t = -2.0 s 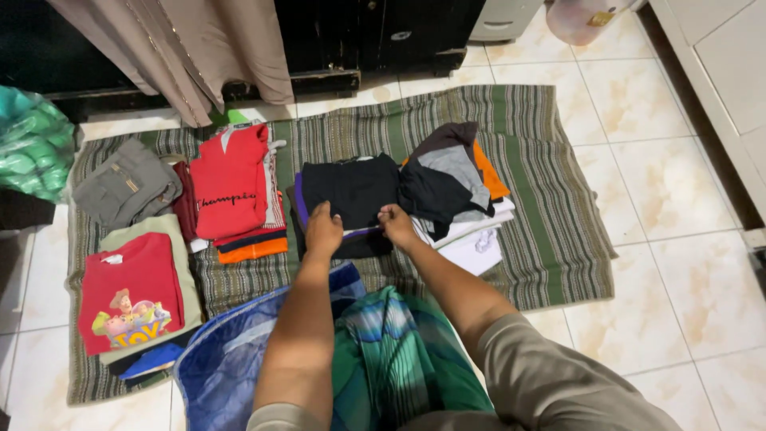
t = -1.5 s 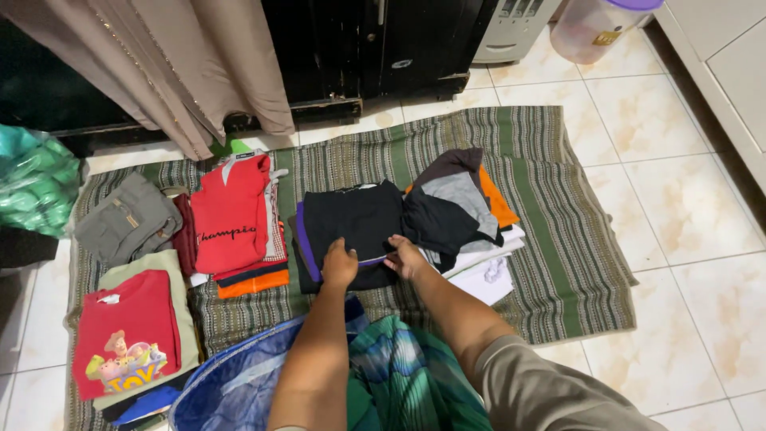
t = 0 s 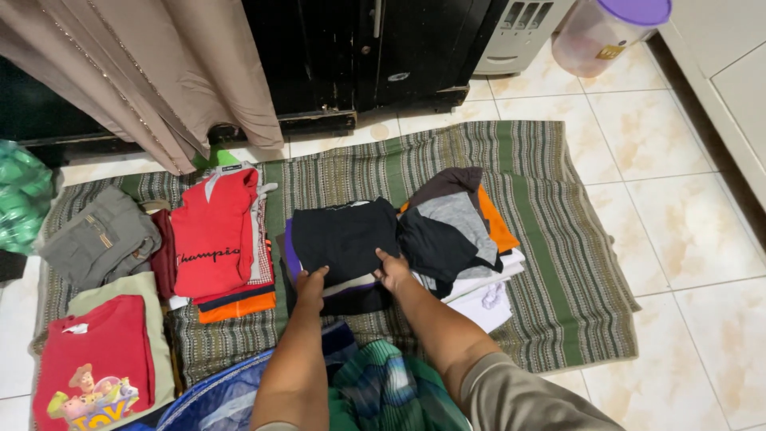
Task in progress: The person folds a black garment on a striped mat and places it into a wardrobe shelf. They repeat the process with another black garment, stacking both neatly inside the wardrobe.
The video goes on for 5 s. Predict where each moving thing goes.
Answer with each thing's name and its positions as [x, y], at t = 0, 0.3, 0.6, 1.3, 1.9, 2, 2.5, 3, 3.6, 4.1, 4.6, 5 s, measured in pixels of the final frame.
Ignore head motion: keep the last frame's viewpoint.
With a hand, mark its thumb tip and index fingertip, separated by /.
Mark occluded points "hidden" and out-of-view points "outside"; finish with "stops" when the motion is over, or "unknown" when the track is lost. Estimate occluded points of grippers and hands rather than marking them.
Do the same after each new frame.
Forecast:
folded black shorts: [346, 241] [347, 241] [349, 240] [346, 252] [337, 262] [339, 265] [334, 257] [337, 225] [330, 227] [327, 241] [333, 252] [336, 252]
crumpled black garment: [436, 248] [436, 248] [436, 248] [436, 248] [436, 248] [436, 248] [436, 248] [436, 248] [436, 248] [436, 248] [434, 243] [420, 240]
left hand: [329, 262]/[305, 267] [322, 259]/[299, 264] [327, 270]/[320, 268] [314, 268]/[300, 277] [315, 280]/[295, 283] [312, 286]/[294, 287] [303, 274]/[298, 269] [296, 253]/[291, 245] [290, 250]/[288, 248] [289, 264]/[290, 258] [307, 278]/[286, 264] [311, 277]/[294, 265]
right hand: [373, 244]/[387, 246] [374, 254]/[397, 248] [377, 258]/[395, 245] [373, 259]/[392, 256] [364, 262]/[377, 250] [361, 260]/[378, 251] [368, 254]/[371, 246] [370, 231]/[373, 222] [368, 227]/[369, 221] [368, 236]/[368, 228] [385, 249]/[386, 233] [428, 236]/[426, 227]

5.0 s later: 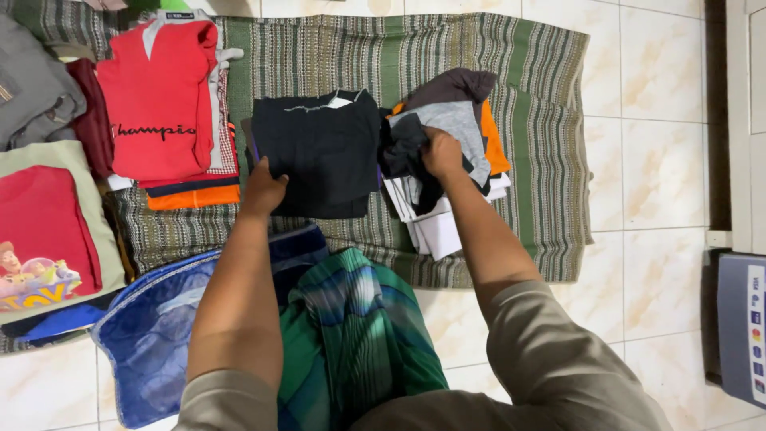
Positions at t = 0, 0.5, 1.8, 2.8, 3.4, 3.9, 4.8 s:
folded black shorts: [316, 148] [319, 146] [318, 145] [317, 143] [317, 159] [304, 130] [300, 151]
crumpled black garment: [409, 148] [430, 144] [452, 140] stops
left hand: [286, 173]/[266, 156] [288, 170]/[268, 155] [287, 183]/[262, 175] [283, 164]/[262, 167] [296, 173]/[274, 177] [262, 153]/[262, 142] [239, 175]/[239, 163]
right hand: [422, 145]/[421, 135] [462, 115]/[462, 115] [346, 164]/[366, 151] [370, 159]/[373, 155] [355, 182]/[371, 174] [344, 153]/[341, 144] [348, 177]/[349, 165]

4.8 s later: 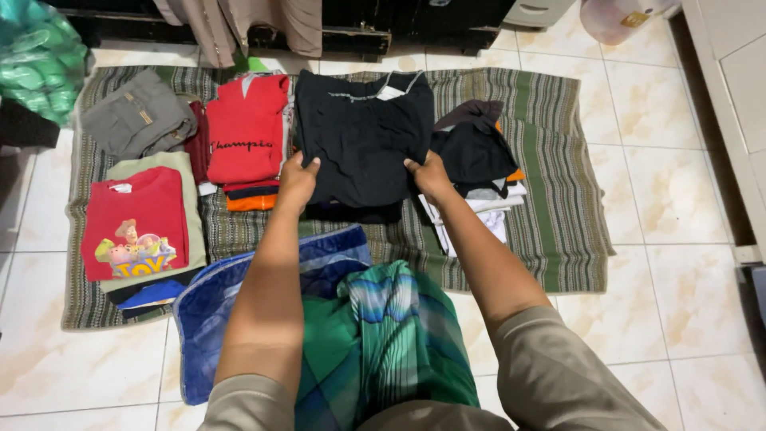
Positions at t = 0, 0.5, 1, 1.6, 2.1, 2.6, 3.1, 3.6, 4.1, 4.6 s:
folded black shorts: [364, 139] [359, 141] [370, 133] [387, 150] [373, 152] [378, 156] [388, 160] [388, 154] [384, 152] [383, 140]
left hand: [318, 157]/[317, 149] [321, 176]/[320, 163] [324, 158]/[302, 130] [364, 145]/[359, 139] [361, 155]/[357, 137] [352, 161]/[352, 142] [356, 164]/[351, 141] [363, 145]/[345, 133] [345, 140]/[336, 138] [343, 122]/[337, 115]
right hand: [400, 160]/[401, 152] [411, 151]/[412, 142] [415, 139]/[414, 131] [371, 191]/[368, 164] [447, 161]/[415, 175] [445, 161]/[427, 164] [430, 160]/[436, 134] [433, 157]/[440, 115] [432, 146]/[445, 120] [437, 147]/[443, 115]

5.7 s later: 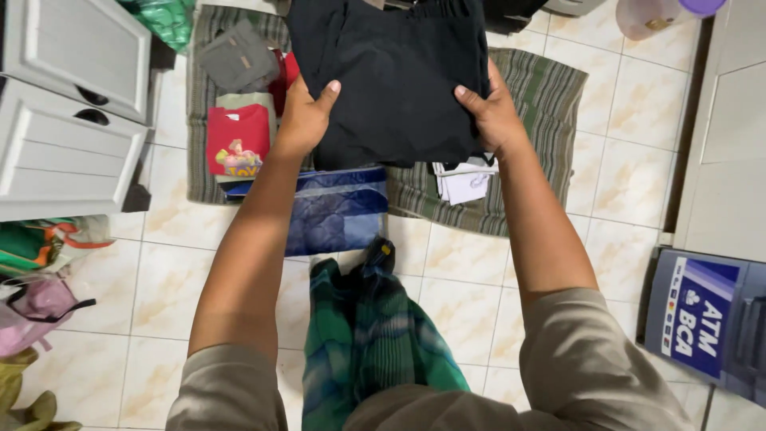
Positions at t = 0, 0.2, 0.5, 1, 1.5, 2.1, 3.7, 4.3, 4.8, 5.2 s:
folded black shorts: [395, 81] [373, 72] [350, 40] outside outside outside hidden hidden hidden hidden
left hand: [336, 81]/[325, 55] [307, 71]/[296, 43] [265, 40]/[253, 7] outside outside outside unknown
right hand: [456, 88]/[467, 52] [444, 72]/[458, 23] [435, 35]/outside outside outside outside unknown

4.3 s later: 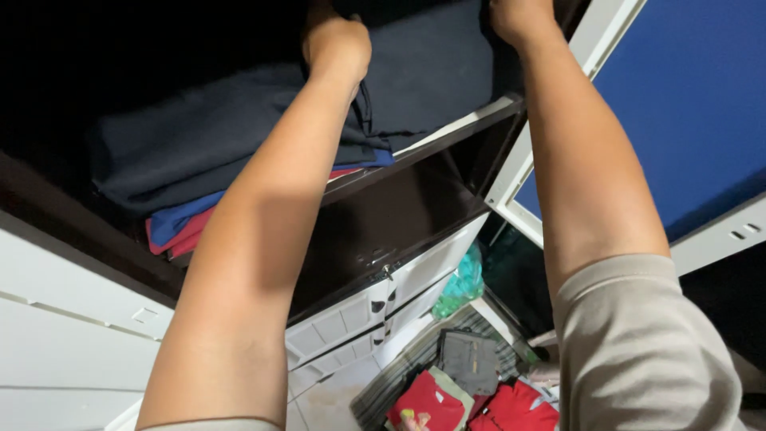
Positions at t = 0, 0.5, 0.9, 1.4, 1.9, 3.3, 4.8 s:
folded black shorts: [425, 72] [425, 90] [430, 82] [429, 83] [422, 74] [422, 73] [440, 76]
left hand: [352, 15]/[343, 21] [356, 54]/[353, 61] [356, 80]/[340, 5] [387, 81]/[360, 64] [438, 124]/[419, 92] [410, 126]/[387, 95] [370, 34]/[362, 24]

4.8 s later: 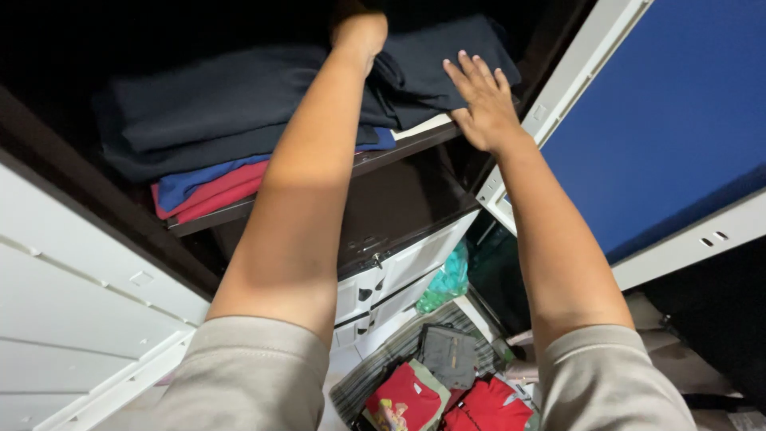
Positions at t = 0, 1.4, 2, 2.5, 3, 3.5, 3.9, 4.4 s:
folded black shorts: [437, 67] [431, 62] [437, 50] [432, 43] [433, 45] [434, 43] [440, 41] [438, 50]
left hand: [372, 20]/[365, 11] [426, 125]/[402, 80] [418, 119]/[399, 91] [419, 119]/[399, 90] [420, 118]/[400, 91] [416, 117]/[400, 90] [414, 114]/[401, 88] [373, 108]/[334, 63]
right hand: [453, 114]/[446, 63] [456, 112]/[446, 61] [449, 108]/[444, 61] [450, 106]/[444, 60] [450, 105]/[444, 60] [455, 105]/[456, 53] [429, 118]/[414, 69] [434, 114]/[416, 72]

